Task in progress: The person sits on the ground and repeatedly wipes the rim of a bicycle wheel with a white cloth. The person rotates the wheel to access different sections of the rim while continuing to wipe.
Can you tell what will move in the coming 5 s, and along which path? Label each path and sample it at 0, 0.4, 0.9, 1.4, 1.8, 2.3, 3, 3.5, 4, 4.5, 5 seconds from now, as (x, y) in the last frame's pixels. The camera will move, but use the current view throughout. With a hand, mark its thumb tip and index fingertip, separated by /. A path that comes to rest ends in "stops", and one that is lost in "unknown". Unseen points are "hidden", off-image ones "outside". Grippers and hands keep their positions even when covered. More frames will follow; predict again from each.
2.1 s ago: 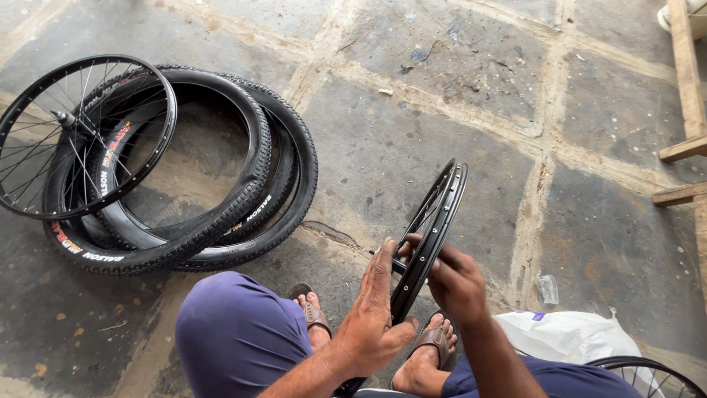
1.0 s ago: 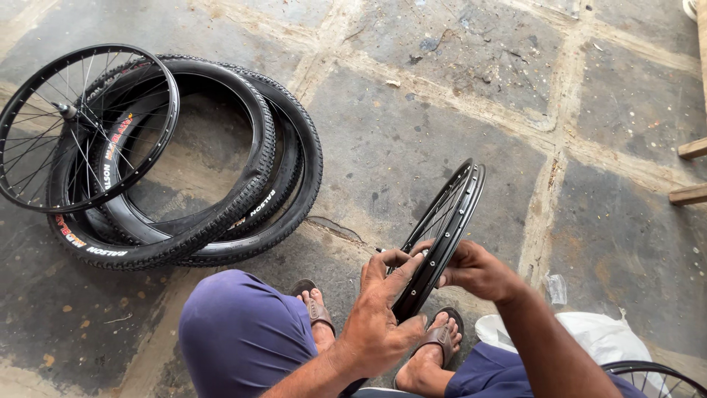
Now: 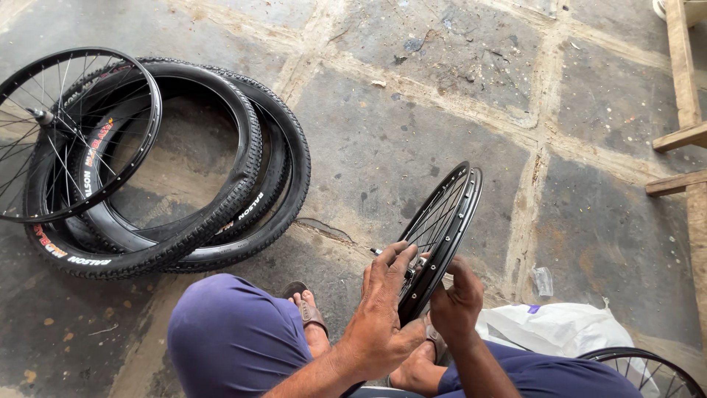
black spoked bicycle wheel: (419, 271) (417, 272) (417, 272) (403, 271) (408, 273) (405, 274) (412, 275) (409, 275) (414, 275) (419, 278) (421, 275)
small metal spoke wrench: (425, 261) (422, 251) (425, 260) (435, 257) (409, 246) (435, 263) (446, 280) (444, 276) (445, 280) (458, 282) (447, 293)
left hand: (428, 320)/(410, 246) (430, 319)/(407, 247) (422, 326)/(402, 254) (394, 322)/(396, 257) (402, 318)/(390, 238) (396, 255)/(419, 254) (393, 245)/(431, 266) (412, 262)/(433, 267) (414, 258)/(429, 257) (426, 255)/(448, 271) (387, 257)/(434, 277)
right hand: (426, 269)/(431, 261) (437, 274)/(421, 244) (421, 269)/(435, 263) (440, 271)/(441, 258) (428, 262)/(418, 236) (413, 271)/(424, 255) (422, 275)/(429, 256) (427, 288)/(424, 250) (412, 263)/(439, 269) (438, 293)/(429, 252) (416, 275)/(444, 271)

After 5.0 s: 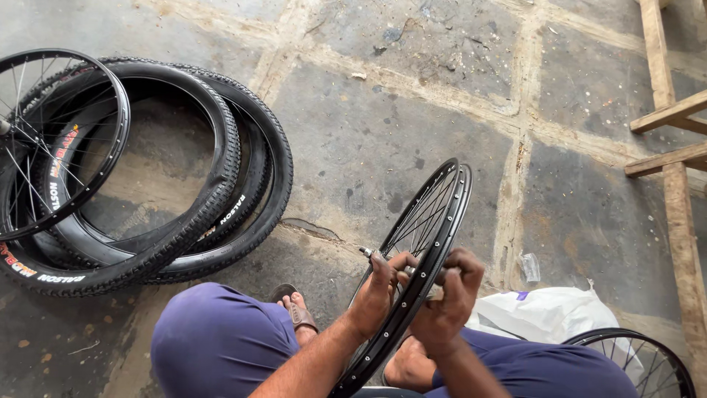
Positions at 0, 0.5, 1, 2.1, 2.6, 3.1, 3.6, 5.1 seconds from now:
black spoked bicycle wheel: (407, 272) (406, 275) (405, 276) (407, 273) (390, 269) (385, 271) (381, 267) (387, 269)
small metal spoke wrench: (433, 290) (441, 274) (440, 277) hidden (431, 246) hidden hidden (412, 258)
left hand: (372, 256)/(420, 273) (391, 257)/(419, 265) (403, 260)/(423, 269) (372, 312)/(378, 277) (387, 320)/(384, 252) (397, 316)/(361, 240) (394, 311)/(354, 238) (403, 316)/(375, 244)
right hand: (401, 273)/(429, 267) (403, 276)/(425, 268) (414, 292)/(408, 254) (428, 279)/(427, 260) (434, 256)/(436, 245) (410, 251)/(395, 241) (403, 247)/(384, 233) (413, 258)/(405, 240)

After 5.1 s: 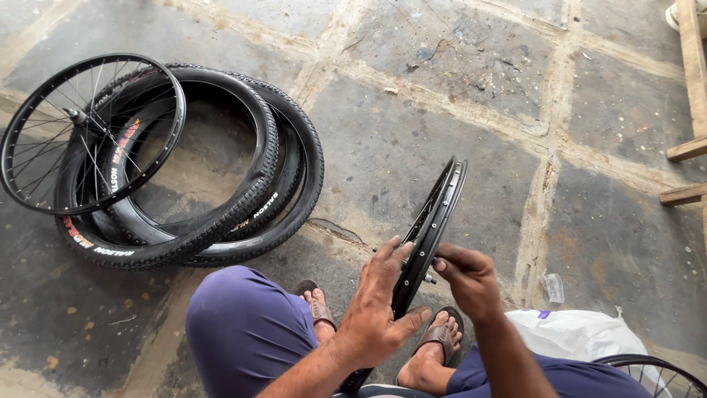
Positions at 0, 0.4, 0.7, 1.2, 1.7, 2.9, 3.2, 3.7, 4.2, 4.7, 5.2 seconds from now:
small metal spoke wrench: (435, 263) hidden hidden hidden hidden hidden hidden (445, 263) (446, 273) (454, 273) (446, 278)
left hand: (425, 313)/(402, 243) (432, 314)/(410, 246) (436, 315)/(412, 247) (440, 320)/(417, 251) (437, 313)/(414, 244) (415, 308)/(406, 230) (414, 313)/(398, 231) (411, 251)/(432, 259) (394, 245)/(431, 262) (418, 260)/(439, 267) (416, 254)/(430, 258)
right hand: (436, 263)/(429, 245) (433, 270)/(416, 244) (419, 267)/(430, 245) (411, 261)/(415, 241) (424, 269)/(420, 243) (430, 262)/(424, 247) (419, 270)/(417, 244) (432, 277)/(434, 252) (408, 266)/(425, 251) (433, 287)/(426, 250) (412, 265)/(441, 268)

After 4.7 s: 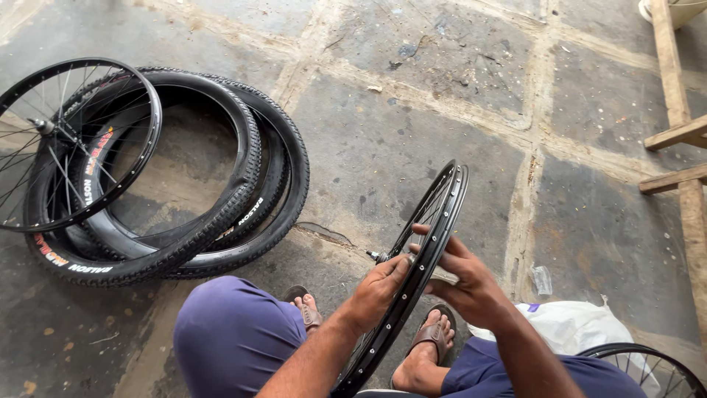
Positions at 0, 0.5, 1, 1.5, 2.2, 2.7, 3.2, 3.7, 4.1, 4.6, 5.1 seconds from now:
black spoked bicycle wheel: (408, 273) (408, 273) (411, 275) (406, 272) (397, 267) (391, 266) (400, 268) stops
small metal spoke wrench: (442, 274) (434, 279) (445, 272) (434, 270) hidden hidden (422, 270) (426, 271) (429, 271) (401, 257) (427, 270)
left hand: (406, 262)/(427, 268) (404, 256)/(418, 259) (417, 253)/(437, 268) (384, 245)/(421, 263) (409, 302)/(391, 228) (404, 304)/(371, 231) (421, 309)/(375, 236) (425, 314)/(376, 240) stops
right hand: (421, 289)/(413, 252) (399, 268)/(429, 269) (427, 288)/(416, 247) (396, 270)/(426, 269) (412, 263)/(408, 246) (406, 246)/(383, 236) (388, 254)/(418, 257) (421, 260)/(402, 245) (395, 263)/(419, 260) (421, 266)/(407, 248) (404, 266)/(417, 254)

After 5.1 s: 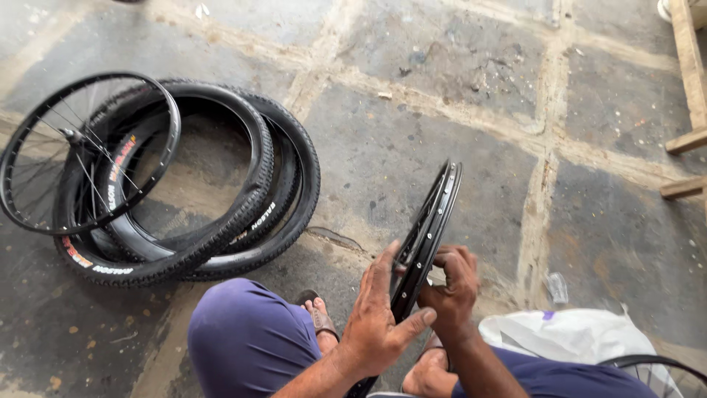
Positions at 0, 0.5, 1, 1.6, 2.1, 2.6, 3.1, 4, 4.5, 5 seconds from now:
black spoked bicycle wheel: (411, 272) (405, 272) (413, 278) (417, 279) (412, 277) (420, 257) (423, 226) (434, 219) (414, 273) (419, 275)
small metal spoke wrench: (436, 275) (441, 240) (411, 252) (440, 278) hidden hidden hidden hidden (446, 268) (448, 274)
left hand: (431, 315)/(389, 245) (401, 328)/(394, 265) (422, 312)/(396, 234) (442, 313)/(399, 240) (438, 311)/(394, 239) (427, 280)/(398, 226) (415, 237)/(407, 211) (405, 213)/(419, 208) (416, 252)/(439, 254) (408, 257)/(431, 258)
right hand: (414, 271)/(426, 259) (448, 252)/(444, 243) (432, 265)/(418, 242) (415, 266)/(437, 267) (431, 268)/(421, 245) (414, 259)/(435, 249) (424, 226)/(425, 197) (430, 207)/(425, 188) (420, 278)/(415, 244) (412, 264)/(437, 257)

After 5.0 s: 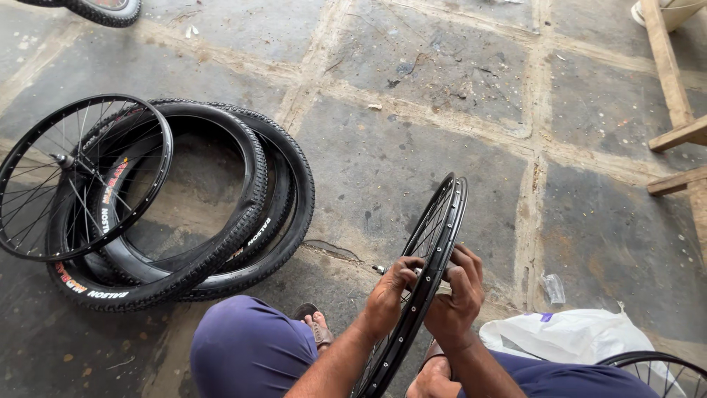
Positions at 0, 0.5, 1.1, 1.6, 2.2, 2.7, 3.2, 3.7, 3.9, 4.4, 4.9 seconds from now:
small metal spoke wrench: (443, 283) hidden hidden (428, 286) (427, 285) (436, 278) (425, 287) (431, 284) (434, 284) stops
left hand: (403, 268)/(426, 268) (404, 364)/(393, 296) (409, 325)/(389, 252) (428, 326)/(387, 258) (429, 324)/(390, 257) (428, 322)/(387, 257) (429, 324)/(385, 257) (429, 325)/(384, 259) (430, 326)/(386, 260) (435, 328)/(393, 262) (439, 333)/(394, 266)
right hand: (407, 275)/(431, 267) (436, 265)/(427, 256) (422, 264)/(407, 256) (399, 265)/(422, 272) (423, 283)/(419, 264) (405, 270)/(423, 264) (426, 273)/(412, 252) (406, 277)/(427, 271) (423, 278)/(417, 262) (410, 272)/(435, 270) (435, 284)/(419, 257)

